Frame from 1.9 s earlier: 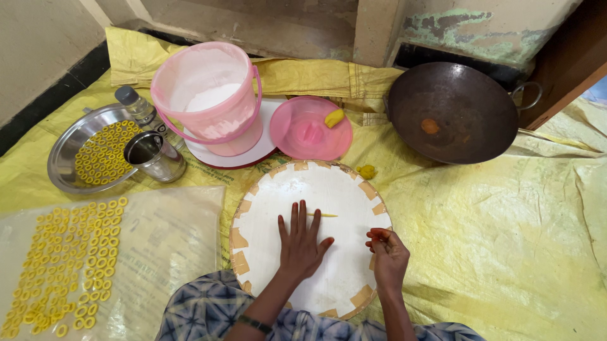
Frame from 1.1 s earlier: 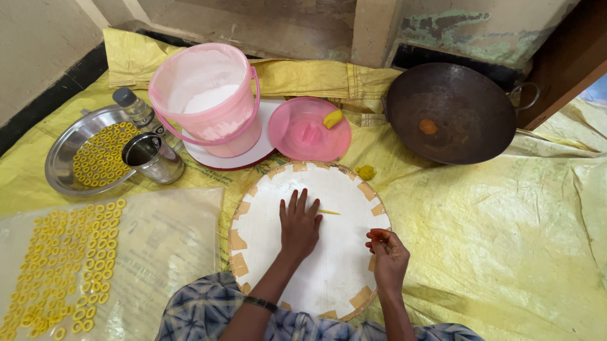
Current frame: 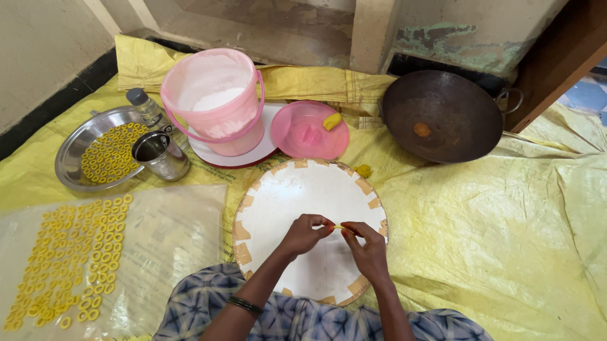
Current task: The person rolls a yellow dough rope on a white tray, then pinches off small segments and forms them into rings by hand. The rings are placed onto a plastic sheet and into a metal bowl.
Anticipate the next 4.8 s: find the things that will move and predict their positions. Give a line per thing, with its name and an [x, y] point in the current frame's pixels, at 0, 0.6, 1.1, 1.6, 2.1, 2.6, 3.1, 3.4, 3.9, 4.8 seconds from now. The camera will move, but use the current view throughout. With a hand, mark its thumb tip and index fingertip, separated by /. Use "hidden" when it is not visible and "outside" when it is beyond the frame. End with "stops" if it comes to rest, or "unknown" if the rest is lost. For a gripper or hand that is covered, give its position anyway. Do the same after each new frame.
small piece of yellow dough: [337, 227] [341, 223] [342, 223] [345, 224] [343, 222] [336, 217] [334, 215] [335, 217] [336, 218] [341, 227]
left hand: [332, 229]/[331, 229] [336, 224]/[340, 224] [338, 223]/[343, 220] [343, 227]/[347, 223] [341, 224]/[346, 221] [331, 221]/[335, 218] [332, 221]/[337, 214] [330, 220]/[331, 220] [332, 221]/[337, 216] [338, 227]/[341, 226]

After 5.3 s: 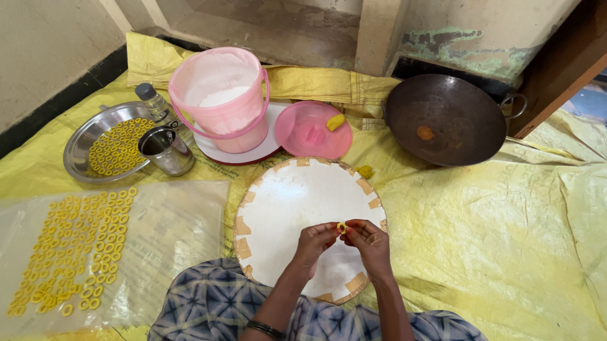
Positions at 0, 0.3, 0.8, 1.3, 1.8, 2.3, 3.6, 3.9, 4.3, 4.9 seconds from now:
small piece of yellow dough: [341, 228] [339, 231] [335, 234] [285, 267] [249, 284] [228, 288] [240, 295] [239, 290] [230, 282] [226, 282]
left hand: [337, 228]/[341, 227] [334, 226]/[337, 228] [329, 230]/[333, 233] [277, 259]/[286, 269] [241, 290]/[248, 282] [223, 298]/[226, 287] [231, 297]/[238, 289] [229, 290]/[239, 280] [222, 286]/[231, 280] [224, 286]/[233, 275]
right hand: [349, 229]/[346, 223] [347, 230]/[343, 224] [343, 236]/[339, 227] [299, 271]/[293, 258] [251, 283]/[248, 276] [235, 287]/[234, 278] [252, 291]/[245, 284] [253, 293]/[246, 287] [254, 291]/[247, 286] [260, 286]/[253, 282]

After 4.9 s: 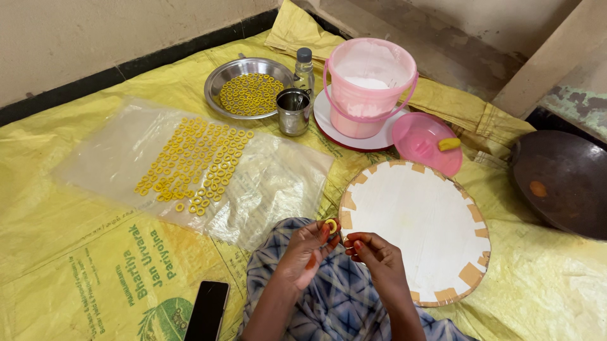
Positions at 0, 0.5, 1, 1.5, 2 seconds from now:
small piece of yellow dough: [330, 226] [337, 231] [334, 236] [307, 226] [224, 239]
left hand: [330, 229]/[335, 224] [329, 230]/[334, 231] [320, 225]/[330, 230] [292, 225]/[302, 225] [229, 243]/[225, 239]
right hand: [357, 242]/[348, 237] [334, 244]/[338, 218] [329, 247]/[332, 223] [334, 236]/[331, 223] [266, 227]/[256, 227]

